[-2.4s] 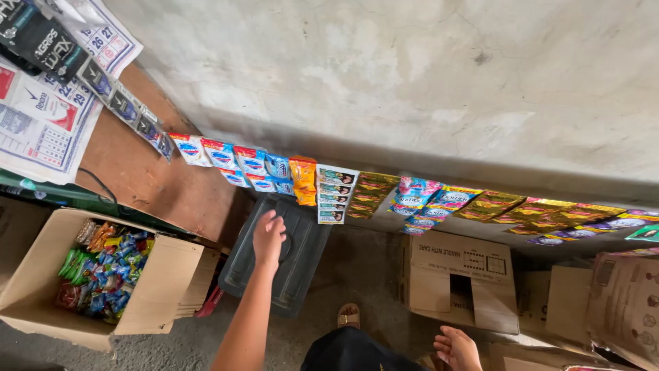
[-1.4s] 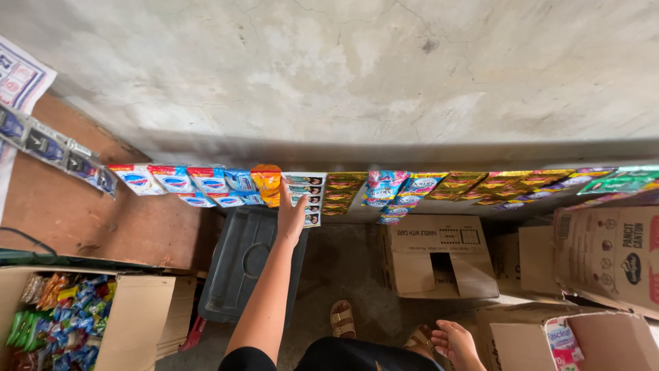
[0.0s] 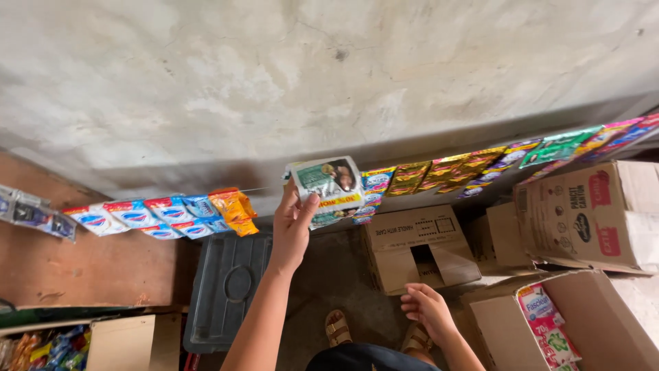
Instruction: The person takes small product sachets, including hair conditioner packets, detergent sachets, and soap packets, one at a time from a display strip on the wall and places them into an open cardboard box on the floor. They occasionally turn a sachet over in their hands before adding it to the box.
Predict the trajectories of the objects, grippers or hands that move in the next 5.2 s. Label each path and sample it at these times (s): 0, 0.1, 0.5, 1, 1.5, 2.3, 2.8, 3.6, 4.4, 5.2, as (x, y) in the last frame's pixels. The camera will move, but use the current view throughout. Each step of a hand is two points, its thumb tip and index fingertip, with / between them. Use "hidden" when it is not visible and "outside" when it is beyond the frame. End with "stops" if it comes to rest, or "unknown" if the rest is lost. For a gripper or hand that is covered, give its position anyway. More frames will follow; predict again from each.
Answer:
white and green Cream Silk conditioner sachet strip: (327, 189) (350, 194) (440, 256) (482, 312) (497, 337) (482, 316) (473, 314) (445, 294) (505, 320) (477, 325)
left hand: (315, 198)/(316, 177) (335, 207)/(341, 182) (424, 257)/(437, 223) (452, 280)/(464, 269) (470, 314)/(490, 289) (443, 252)/(474, 258) (475, 261)/(489, 270) (430, 204)/(440, 204) (459, 274)/(473, 281) (454, 275)/(465, 278)
right hand: (413, 289)/(406, 287) (415, 280)/(408, 277) (492, 293)/(456, 258) (504, 320)/(498, 294) (550, 359)/(527, 321) (514, 352)/(496, 321) (485, 348)/(468, 332) outside/(458, 370) (563, 347)/(544, 317) (504, 335)/(489, 317)

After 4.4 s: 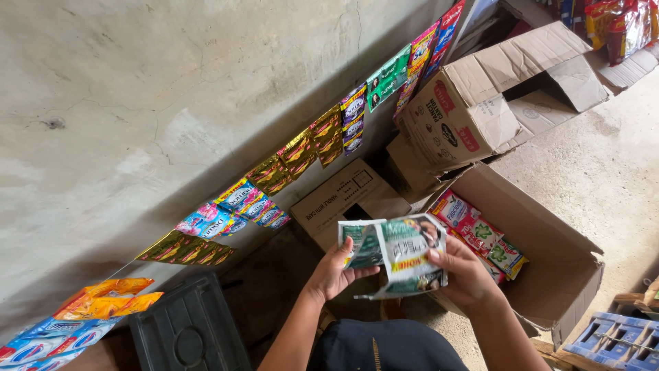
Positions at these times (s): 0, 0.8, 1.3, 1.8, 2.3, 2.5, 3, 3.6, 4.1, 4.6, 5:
white and green Cream Silk conditioner sachet strip: (396, 254) (383, 269) (362, 270) (351, 258) (359, 272) (375, 268) (380, 280) (372, 282) (357, 266) (369, 262) (402, 285)
left hand: (348, 236)/(367, 235) (348, 238)/(362, 235) (334, 230)/(362, 229) (321, 209)/(337, 207) (319, 222)/(336, 217) (334, 238)/(347, 230) (353, 258)/(364, 247) (358, 251)/(365, 244) (343, 242)/(347, 232) (353, 255)/(364, 244) (388, 309)/(410, 285)
right hand: (430, 253)/(413, 236) (395, 267)/(384, 258) (376, 288)/(366, 277) (377, 329)/(367, 313) (395, 313)/(380, 293) (405, 276)/(388, 260) (395, 262)/(381, 254) (381, 281)/(382, 293) (394, 288)/(381, 294) (408, 271)/(382, 280) (418, 284)/(402, 274)

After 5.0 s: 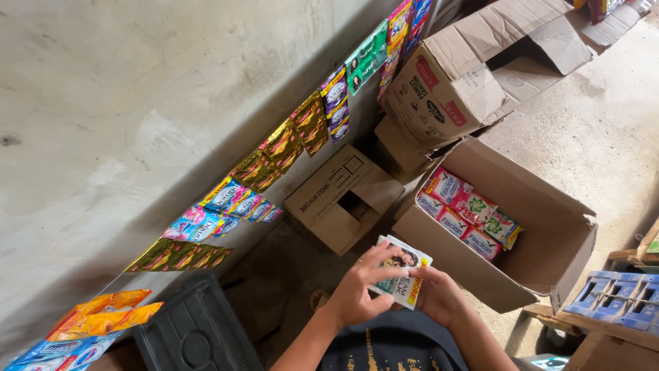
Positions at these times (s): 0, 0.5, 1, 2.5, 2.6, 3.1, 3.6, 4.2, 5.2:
white and green Cream Silk conditioner sachet strip: (399, 272) (436, 266) (466, 217) (522, 223) (520, 228) (509, 223) stops
gold Keratin sachet strip: (179, 256) (179, 256) (179, 256) (179, 256) (179, 256) (179, 256) (179, 256) (179, 256) (203, 250)
left hand: (387, 299)/(406, 272) (431, 245)/(425, 232) (450, 206)/(443, 201) (428, 245)/(427, 249) (429, 245)/(428, 249) (424, 250)/(422, 249) (386, 274)/(381, 270) (304, 278)/(302, 272) (170, 262)/(166, 268)
right hand: (415, 269)/(400, 260) (434, 255)/(431, 248) (488, 229)/(471, 221) (515, 234)/(531, 227) (509, 240)/(524, 232) (502, 243)/(515, 234) (474, 243)/(478, 236) (399, 230)/(397, 219) (353, 279)/(349, 270)

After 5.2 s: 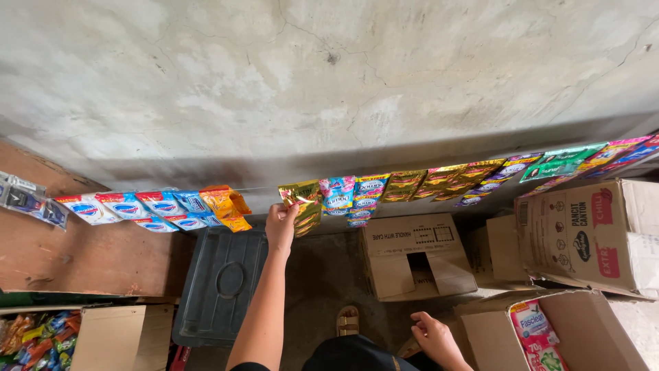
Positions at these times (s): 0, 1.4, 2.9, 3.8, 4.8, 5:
gold Keratin sachet strip: (303, 204) (385, 274) (375, 261) (388, 294) (398, 308) (393, 307)
left hand: (295, 206)/(286, 208) (350, 263)/(365, 241) (355, 240)/(389, 232) (336, 220)/(356, 216) (359, 256)/(392, 254) (377, 263)/(391, 253)
right hand: (414, 327)/(414, 315) (409, 295)/(397, 275) (402, 315)/(404, 299) outside/(436, 357) (420, 308)/(406, 293) (413, 311)/(400, 300)

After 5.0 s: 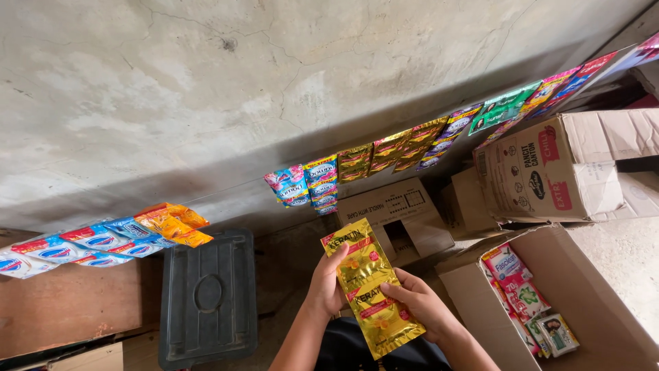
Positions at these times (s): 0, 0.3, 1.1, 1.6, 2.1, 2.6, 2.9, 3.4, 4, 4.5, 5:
gold Keratin sachet strip: (372, 288) (355, 274) (360, 263) (362, 266) (362, 267) (361, 268) (362, 268) (390, 272) (394, 279) (395, 278) (417, 294)
left hand: (343, 243)/(357, 232) (328, 238)/(343, 228) (350, 253)/(356, 232) (346, 254)/(360, 237) (345, 253)/(360, 236) (344, 251)/(360, 237) (325, 249)/(361, 237) (383, 288)/(381, 255) (379, 295)/(396, 259) (369, 275)/(364, 244) (411, 283)/(408, 260)
right hand: (383, 283)/(371, 275) (388, 292)/(380, 281) (408, 265)/(392, 255) (393, 272)/(385, 258) (395, 273)/(386, 259) (395, 274)/(387, 261) (396, 272)/(387, 262) (425, 252)/(398, 262) (416, 273)/(400, 252) (416, 290)/(405, 261) (431, 291)/(419, 278)

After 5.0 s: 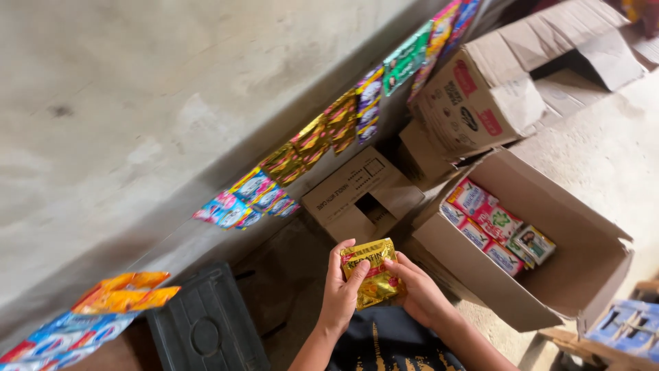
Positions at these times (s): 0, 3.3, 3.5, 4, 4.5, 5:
gold Keratin sachet strip: (371, 273) (497, 219) stops
left hand: (365, 264)/(357, 243) (386, 272)/(377, 263) (385, 266)/(376, 255) (311, 242)/(313, 239) (200, 210)/(188, 210) (204, 195)/(197, 194)
right hand: (388, 262)/(376, 254) (495, 239)/(494, 240) (493, 228)/(492, 227) (419, 236)/(417, 232) (391, 245)/(389, 242) (396, 256)/(395, 254)

